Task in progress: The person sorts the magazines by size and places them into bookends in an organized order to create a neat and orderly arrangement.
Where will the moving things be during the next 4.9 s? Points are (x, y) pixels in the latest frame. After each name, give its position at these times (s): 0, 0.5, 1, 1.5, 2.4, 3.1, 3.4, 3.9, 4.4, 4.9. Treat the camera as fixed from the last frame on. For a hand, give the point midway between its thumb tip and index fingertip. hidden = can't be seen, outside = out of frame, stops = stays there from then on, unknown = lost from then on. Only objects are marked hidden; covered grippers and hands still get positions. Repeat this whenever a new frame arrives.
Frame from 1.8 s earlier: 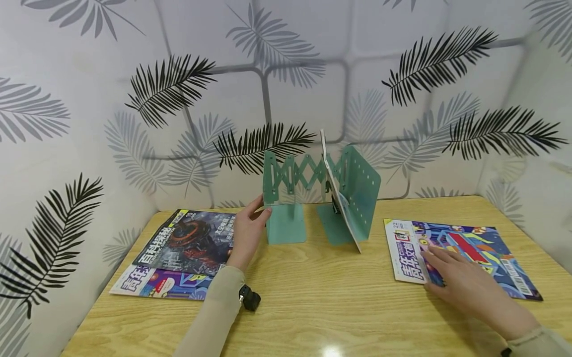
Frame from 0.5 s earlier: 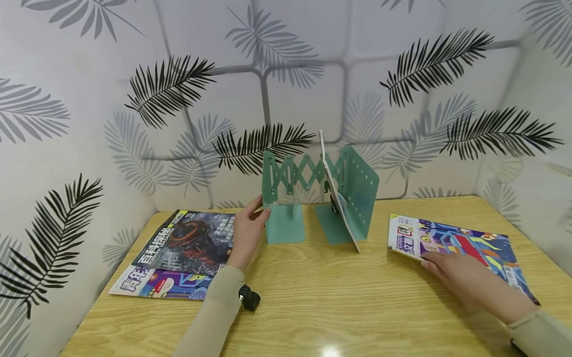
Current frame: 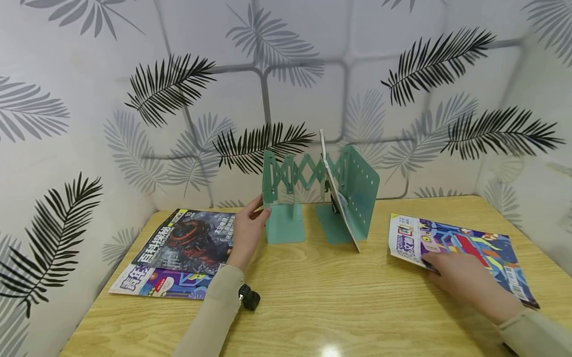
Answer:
colorful magazine with yellow back cover: (459, 254) (459, 253) (461, 253) (462, 252) (461, 243) (451, 236) (453, 228) (460, 224) (463, 223) (465, 221)
right hand: (415, 263) (418, 260) (422, 259) (425, 257) (436, 251) (444, 237) (449, 237) (461, 235) (470, 238) (468, 226)

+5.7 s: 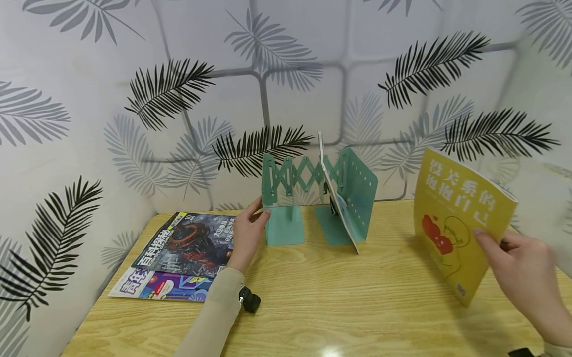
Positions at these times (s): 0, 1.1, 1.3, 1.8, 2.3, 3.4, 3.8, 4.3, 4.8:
colorful magazine with yellow back cover: (456, 223) (427, 227) (423, 227) (414, 228) (407, 223) (390, 216) (386, 213) (380, 211) (380, 210)
right hand: (463, 229) (438, 231) (434, 231) (426, 233) (419, 229) (399, 222) (392, 218) (386, 217) (386, 217)

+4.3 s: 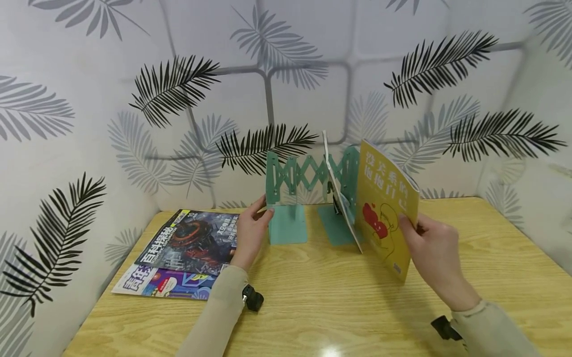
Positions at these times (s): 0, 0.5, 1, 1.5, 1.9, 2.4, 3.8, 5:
colorful magazine with yellow back cover: (385, 210) (385, 209) (379, 205) (374, 200) (372, 197) (365, 194) (356, 188) (358, 186)
right hand: (391, 217) (391, 217) (383, 209) (380, 207) (378, 203) (369, 196) (360, 190) (362, 189)

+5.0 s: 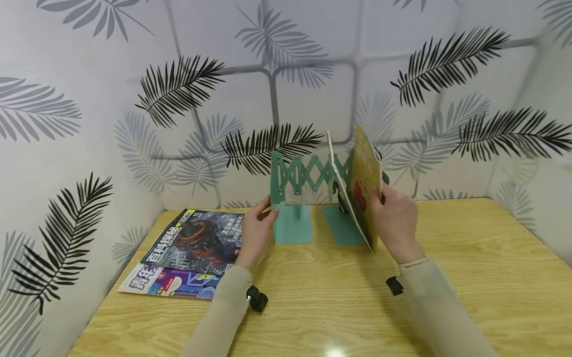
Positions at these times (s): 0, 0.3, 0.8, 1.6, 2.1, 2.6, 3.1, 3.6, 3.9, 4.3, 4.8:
colorful magazine with yellow back cover: (364, 186) (361, 186) (357, 183) (349, 190) (351, 192) (350, 194) (351, 198) stops
right hand: (368, 190) (365, 189) (359, 190) (349, 192) (348, 194) (349, 196) (348, 194) (368, 178) (378, 175) (376, 179) (373, 186)

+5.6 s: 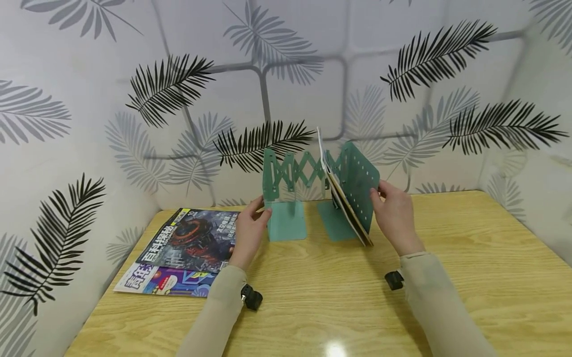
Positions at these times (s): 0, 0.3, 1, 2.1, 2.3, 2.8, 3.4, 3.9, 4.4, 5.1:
left hand: (271, 199) (271, 201) (260, 215) (193, 230) (182, 233) (166, 238) (156, 244) (164, 246) (177, 243) (187, 238)

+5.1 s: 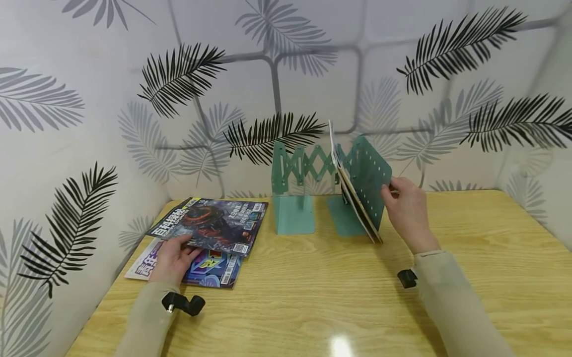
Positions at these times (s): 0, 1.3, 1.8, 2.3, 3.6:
dark magazine with red creature on cover: (210, 224) (211, 214) (216, 205) (220, 201) (227, 198)
left hand: (196, 230) (200, 210) (209, 202) (215, 202) (225, 202)

